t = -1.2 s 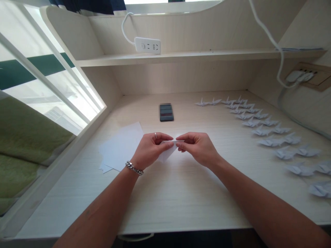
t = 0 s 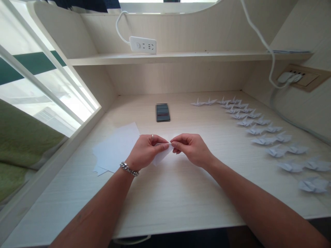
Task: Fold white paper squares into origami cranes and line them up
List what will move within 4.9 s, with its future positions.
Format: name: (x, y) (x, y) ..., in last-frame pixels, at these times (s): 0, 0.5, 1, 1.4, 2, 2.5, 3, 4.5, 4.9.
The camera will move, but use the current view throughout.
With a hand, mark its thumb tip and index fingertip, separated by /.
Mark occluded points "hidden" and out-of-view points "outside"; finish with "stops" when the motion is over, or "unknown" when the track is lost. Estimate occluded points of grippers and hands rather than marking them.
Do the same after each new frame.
partly folded white paper: (163, 153) (164, 154) (164, 153) (165, 149) (163, 147) (165, 149) (165, 148) (173, 160) (175, 147)
left hand: (170, 145)/(169, 146) (171, 146)/(169, 147) (170, 141)/(165, 149) (169, 140)/(167, 145) (165, 138)/(162, 144) (167, 140)/(166, 146) (168, 141)/(166, 147) (172, 149)/(175, 147) (172, 148)/(169, 149)
right hand: (172, 144)/(171, 144) (172, 146)/(172, 146) (171, 145)/(172, 150) (172, 143)/(173, 148) (175, 142)/(178, 148) (174, 146)/(175, 149) (179, 148)/(177, 151) (181, 146)/(184, 150) (183, 134)/(178, 140)

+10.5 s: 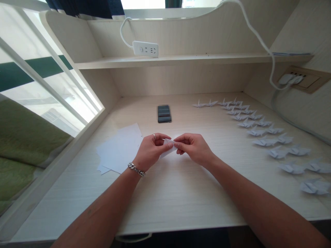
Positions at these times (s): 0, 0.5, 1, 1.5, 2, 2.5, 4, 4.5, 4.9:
left hand: (174, 144)/(171, 140) (174, 145)/(171, 140) (172, 141)/(168, 138) (173, 142)/(169, 139) (173, 142)/(171, 144) (173, 142)/(171, 148) (174, 144)/(173, 141) (173, 146)/(172, 137) (173, 144)/(171, 137)

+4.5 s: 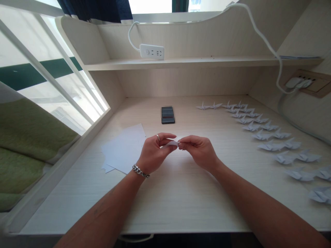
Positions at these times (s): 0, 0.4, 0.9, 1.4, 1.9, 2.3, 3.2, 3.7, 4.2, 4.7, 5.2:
left hand: (178, 147)/(176, 138) (177, 146)/(175, 138) (179, 148)/(175, 138) (177, 144)/(175, 140) (177, 143)/(176, 141) (177, 142)/(177, 141) (177, 142)/(178, 144) (177, 141)/(176, 146) stops

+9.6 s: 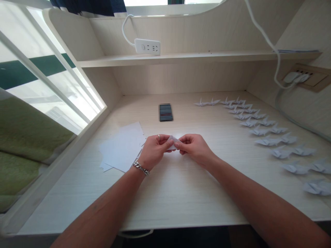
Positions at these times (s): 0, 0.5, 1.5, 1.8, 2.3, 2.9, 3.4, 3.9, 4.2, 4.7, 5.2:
left hand: (178, 140)/(178, 143) (178, 141)/(178, 144) (175, 141)/(173, 143) (172, 137)/(170, 140) (171, 136)/(169, 139) (170, 134)/(168, 139) (172, 136)/(170, 140) (174, 137)/(171, 141) (175, 140)/(173, 143) (175, 139)/(169, 146) (173, 136)/(168, 144)
right hand: (173, 143)/(176, 145) (173, 146)/(177, 145) (172, 145)/(177, 147) (175, 141)/(177, 145) (174, 143)/(176, 147) (177, 138)/(178, 147) (173, 144)/(175, 146) (174, 143)/(177, 148) (173, 142)/(175, 148) (171, 147)/(175, 151) (176, 136)/(177, 148)

